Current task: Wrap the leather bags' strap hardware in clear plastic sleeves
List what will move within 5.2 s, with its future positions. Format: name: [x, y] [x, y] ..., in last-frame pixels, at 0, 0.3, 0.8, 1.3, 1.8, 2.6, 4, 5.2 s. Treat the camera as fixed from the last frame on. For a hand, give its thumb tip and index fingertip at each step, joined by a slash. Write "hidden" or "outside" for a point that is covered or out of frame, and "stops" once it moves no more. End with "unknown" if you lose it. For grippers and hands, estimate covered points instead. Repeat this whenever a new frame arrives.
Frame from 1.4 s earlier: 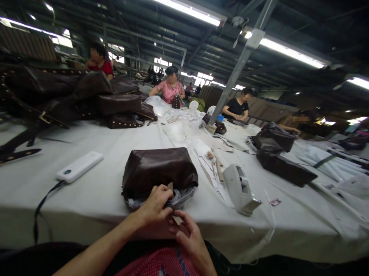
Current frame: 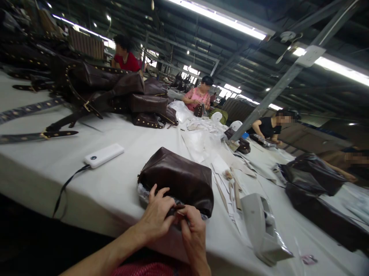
brown leather bag with plastic-wrapped strap: [176, 182] [177, 182] [179, 183] [179, 181] [180, 179] [181, 180] [179, 174] [195, 174]
small tan and white card: [179, 210] [177, 212] [177, 213] [178, 214] [178, 212] [177, 219] [189, 210] [209, 203]
left hand: [172, 216]/[177, 212] [170, 212]/[176, 215] [169, 218]/[177, 217] [170, 215]/[177, 217] [170, 213]/[178, 214] [174, 214]/[179, 216] [188, 210]/[190, 207] [205, 204]/[205, 206]
right hand: [183, 216]/[177, 219] [183, 221]/[174, 222] [183, 221]/[175, 222] [183, 218]/[180, 210] [185, 213]/[177, 212] [181, 221]/[173, 221] [293, 230]/[290, 234] [264, 248]/[270, 266]

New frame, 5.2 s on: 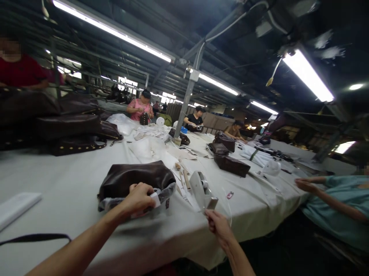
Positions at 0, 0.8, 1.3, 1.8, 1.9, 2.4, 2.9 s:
brown leather bag with plastic-wrapped strap: [137, 182] [137, 182] [137, 182] [136, 182] [136, 183] [136, 184] [136, 197]
small tan and white card: [155, 200] [155, 200] [152, 200] [151, 205] [151, 207] [150, 210] hidden
left hand: [151, 203]/[153, 204] [153, 204]/[152, 205] [152, 201]/[151, 205] [150, 205]/[150, 209] [151, 206]/[151, 210] [150, 212]/[152, 209] [143, 233]/[146, 231]
right hand: [201, 207]/[207, 216] [156, 205]/[158, 216] [155, 209]/[157, 215] [149, 213]/[154, 213] [150, 214]/[154, 215] [152, 221]/[154, 219] [150, 236]/[145, 240]

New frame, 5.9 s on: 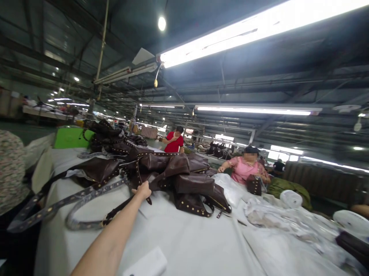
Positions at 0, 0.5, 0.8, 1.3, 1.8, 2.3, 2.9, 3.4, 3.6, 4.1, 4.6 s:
brown leather bag with studded strap and gold buckle: [176, 166] [207, 176] [262, 271] outside outside outside outside outside outside outside outside
left hand: [154, 187]/[151, 183] [224, 221]/[222, 218] outside unknown

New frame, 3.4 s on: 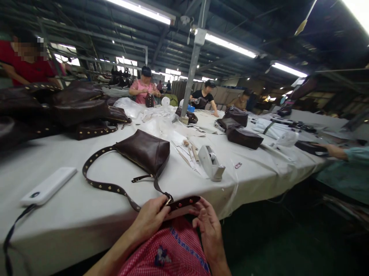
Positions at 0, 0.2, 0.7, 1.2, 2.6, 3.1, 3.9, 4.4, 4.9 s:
left hand: [168, 208]/[168, 214] [169, 213]/[168, 216] [173, 202]/[176, 206] [171, 221]/[175, 201] [153, 222]/[149, 229] [153, 221]/[148, 230] [160, 223]/[159, 229] [146, 220]/[146, 221] [152, 182]/[154, 176]
right hand: [201, 211]/[197, 202] [186, 205]/[181, 204] [179, 223]/[174, 225] [175, 241]/[169, 230] [168, 200]/[167, 196] [164, 205]/[167, 207] [164, 206]/[167, 208] [176, 206]/[171, 201] [172, 222]/[173, 197]

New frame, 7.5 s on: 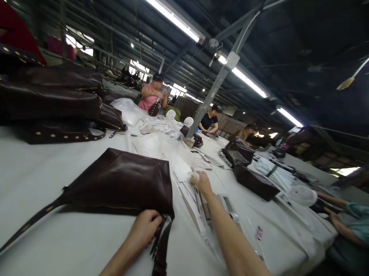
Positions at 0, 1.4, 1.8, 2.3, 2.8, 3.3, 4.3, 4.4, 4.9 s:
brown leather bag with studded strap and gold buckle: [124, 182] [126, 186] [127, 182] [129, 180] [128, 183] [131, 183] stops
small clear plastic sleeve: [194, 177] [179, 232] [161, 219] [150, 226] [149, 223] [146, 245] [146, 264] [146, 264] [148, 261]
left hand: [162, 217]/[161, 226] [183, 232]/[181, 240] [164, 210]/[162, 215] [158, 217]/[153, 221] [154, 219]/[148, 221] [153, 242]/[147, 243] [156, 258]/[150, 258] [156, 257]/[149, 257] [158, 253]/[149, 254]
right hand: [195, 178]/[195, 174] [180, 228]/[180, 230] [172, 220]/[171, 230] [170, 228]/[169, 232] [169, 229]/[169, 241] [162, 224]/[164, 233] [165, 228]/[167, 220] stops

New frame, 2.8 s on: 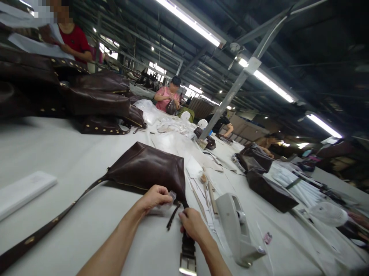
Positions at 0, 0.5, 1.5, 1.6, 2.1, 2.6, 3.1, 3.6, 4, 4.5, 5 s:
small clear plastic sleeve: [167, 202] [165, 217] [164, 230] [164, 230] [166, 228] [165, 225] [167, 224] [165, 224] [168, 223] [168, 223] [172, 213]
left hand: [172, 199]/[166, 200] [171, 216]/[166, 215] [172, 227]/[167, 227] [173, 227]/[167, 226] [174, 224]/[166, 224] [173, 222]/[168, 222] [176, 218]/[170, 219] [175, 216]/[173, 218] [178, 214]/[175, 218] [178, 208]/[175, 216] [172, 209]/[170, 218]
right hand: [181, 212]/[181, 221] [177, 206]/[177, 214] [180, 208]/[181, 204] [179, 208]/[181, 204] [179, 209]/[180, 204] [180, 209]/[181, 204] [179, 208]/[180, 204] [191, 209]/[188, 193] [189, 213]/[184, 205] [188, 217]/[182, 210] [185, 220]/[180, 220]

